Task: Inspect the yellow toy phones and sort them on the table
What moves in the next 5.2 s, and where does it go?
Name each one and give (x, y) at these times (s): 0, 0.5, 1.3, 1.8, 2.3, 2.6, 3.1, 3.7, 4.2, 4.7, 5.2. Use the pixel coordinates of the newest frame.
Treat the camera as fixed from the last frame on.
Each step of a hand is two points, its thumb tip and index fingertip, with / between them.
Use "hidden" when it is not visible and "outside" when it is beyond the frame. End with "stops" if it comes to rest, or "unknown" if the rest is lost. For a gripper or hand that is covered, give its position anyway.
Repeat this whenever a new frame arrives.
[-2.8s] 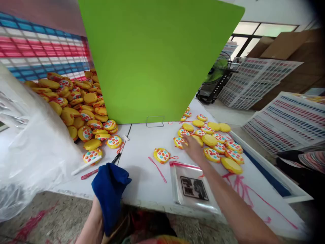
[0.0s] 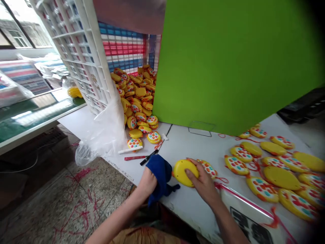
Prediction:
blue cloth: (160, 176) (133, 160) (102, 140) stops
yellow toy phone: (185, 173) (191, 173) (202, 177) (202, 177) (202, 177) (202, 177) (202, 177) (202, 177) (202, 177) (237, 175) (239, 177)
yellow toy phone: (207, 169) (207, 169) (207, 169) (207, 169) (207, 169) (207, 169) (207, 169) (207, 169) (207, 169) (220, 155) (223, 155)
yellow toy phone: (154, 138) (154, 138) (151, 138) (161, 163) (169, 172) (169, 172) (168, 173) (175, 174) (227, 143) stops
pink ribbon strip: (202, 181) (202, 181) (202, 181) (202, 181) (202, 181) (202, 181) (202, 181) (202, 181) (202, 181) (202, 181) (185, 175)
right hand: (187, 170)/(187, 161) (192, 170)/(194, 163) (149, 142)/(154, 130) (169, 171)/(171, 152) (179, 170)/(173, 161) (174, 171)/(172, 163) (177, 171)/(170, 162) (180, 172)/(177, 165) (191, 174)/(193, 163) (206, 158)/(207, 154) (173, 163)/(179, 152)

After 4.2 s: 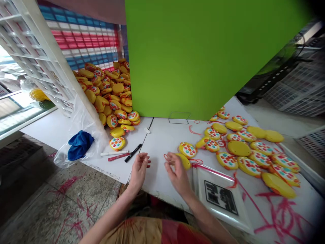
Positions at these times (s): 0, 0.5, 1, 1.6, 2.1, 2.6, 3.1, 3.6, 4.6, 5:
yellow toy phone: (183, 161) (207, 155) stops
yellow toy phone: (187, 150) (193, 140) stops
yellow toy phone: (127, 127) (127, 127) (127, 127) (127, 127) (125, 126) (155, 160) (155, 161) (156, 164) (150, 165) (148, 163)
pink ribbon strip: hidden (181, 166) (166, 164) (162, 183) stops
left hand: (147, 157)/(147, 156) (143, 162)/(143, 161) (126, 160)/(128, 157) (119, 154)/(120, 144) (129, 130)/(130, 126) (150, 159)/(150, 153) (159, 170)/(151, 150) (155, 162)/(153, 151) (149, 162)/(146, 154) (149, 159)/(145, 154)
right hand: (170, 162)/(171, 152) (183, 145)/(184, 141) (156, 155)/(161, 144) (150, 165)/(141, 157) (148, 166)/(143, 161) (159, 157)/(156, 150) (162, 157)/(157, 152) (159, 159)/(156, 155) (156, 147)/(154, 144) (147, 133)/(146, 131)

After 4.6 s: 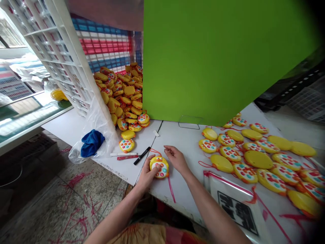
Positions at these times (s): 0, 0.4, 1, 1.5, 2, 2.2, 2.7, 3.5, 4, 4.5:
yellow toy phone: (159, 167) (158, 165) (160, 166) (160, 166) (158, 165) (157, 164) (213, 135) stops
yellow toy phone: (127, 145) (127, 145) (127, 145) (127, 145) (127, 145) (127, 145) (127, 144) (164, 166) stops
small white wipe: (156, 134) (156, 135) (161, 164) (165, 162) (161, 145) stops
left hand: (159, 164)/(155, 156) (158, 162)/(154, 156) (159, 161)/(156, 156) (160, 162)/(157, 156) (154, 160)/(152, 154) (149, 159)/(152, 152) (132, 147)/(128, 140) (161, 161)/(161, 153) (166, 173)/(159, 154) (168, 177)/(160, 153)
right hand: (165, 150)/(164, 146) (156, 135)/(155, 133) (169, 164)/(161, 167) (172, 160)/(167, 162) (171, 152)/(169, 145) (160, 161)/(158, 152) (195, 152)/(193, 150) (172, 159)/(165, 154) (169, 161)/(163, 155) (176, 159)/(165, 153)

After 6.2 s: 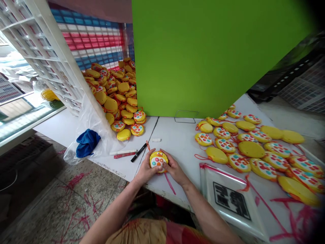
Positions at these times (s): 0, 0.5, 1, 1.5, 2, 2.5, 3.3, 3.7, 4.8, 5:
yellow toy phone: (159, 161) (161, 161) (189, 141) stops
yellow toy phone: (138, 129) (138, 129) (138, 127) (165, 156) (167, 157) (168, 160) (162, 163) (157, 162) (162, 163) (165, 165)
small white wipe: (157, 140) (157, 140) (157, 140) (157, 140) (157, 140) (157, 140) (157, 140) (155, 140) (178, 151) (180, 157)
left hand: (163, 168)/(155, 150) (158, 158)/(158, 152) (142, 132)/(142, 126) (156, 147)/(157, 144) (167, 160)/(162, 147) (167, 162)/(162, 148) (158, 157)/(158, 154) (161, 162)/(156, 153) (164, 162)/(158, 156) (168, 167)/(161, 157)
right hand: (163, 161)/(160, 150) (167, 160)/(164, 150) (179, 152)/(173, 147) (164, 164)/(165, 151) (176, 157)/(172, 148) (173, 157)/(170, 150) (168, 159)/(163, 154) (159, 139)/(156, 137) (179, 154)/(179, 151) (180, 158)/(179, 156)

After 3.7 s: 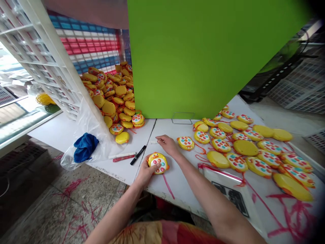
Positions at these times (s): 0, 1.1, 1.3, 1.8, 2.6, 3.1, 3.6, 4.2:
yellow toy phone: (158, 163) (162, 165) (166, 166) (163, 167) stops
small white wipe: (155, 142) (179, 152) (180, 157) (164, 163) (166, 165) (165, 159) (168, 155) (168, 155)
left hand: (161, 163)/(156, 155) (164, 164)/(158, 157) (168, 168)/(161, 158) (167, 171)/(160, 160) stops
right hand: (159, 141)/(156, 138) (179, 155)/(179, 152) (180, 159)/(179, 157) (168, 163)/(161, 165) (169, 165)/(165, 167) (166, 160)/(167, 159) (168, 154)/(169, 156) (168, 152)/(168, 153)

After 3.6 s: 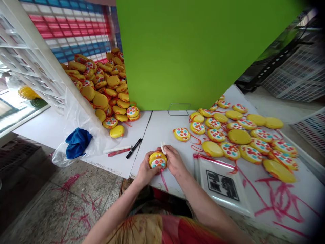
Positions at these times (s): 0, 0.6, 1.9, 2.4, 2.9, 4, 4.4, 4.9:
yellow toy phone: (157, 161) (157, 162) (199, 136) (213, 130) stops
yellow toy phone: (117, 131) (117, 131) (117, 131) (140, 136) (158, 153) (156, 158) stops
small white wipe: (162, 148) (163, 148) (169, 141) stops
left hand: (163, 167)/(156, 153) (161, 166)/(155, 155) (126, 136)/(123, 128) (136, 134)/(137, 133) (155, 152)/(153, 149) (161, 165)/(151, 146) (153, 155)/(153, 147) (154, 152)/(155, 150)
right hand: (163, 146)/(164, 148) (163, 144)/(163, 145) (210, 133)/(205, 134) (162, 150)/(157, 146) (164, 155)/(162, 143) (163, 155)/(158, 148) (163, 158)/(159, 148) (162, 155)/(158, 149)

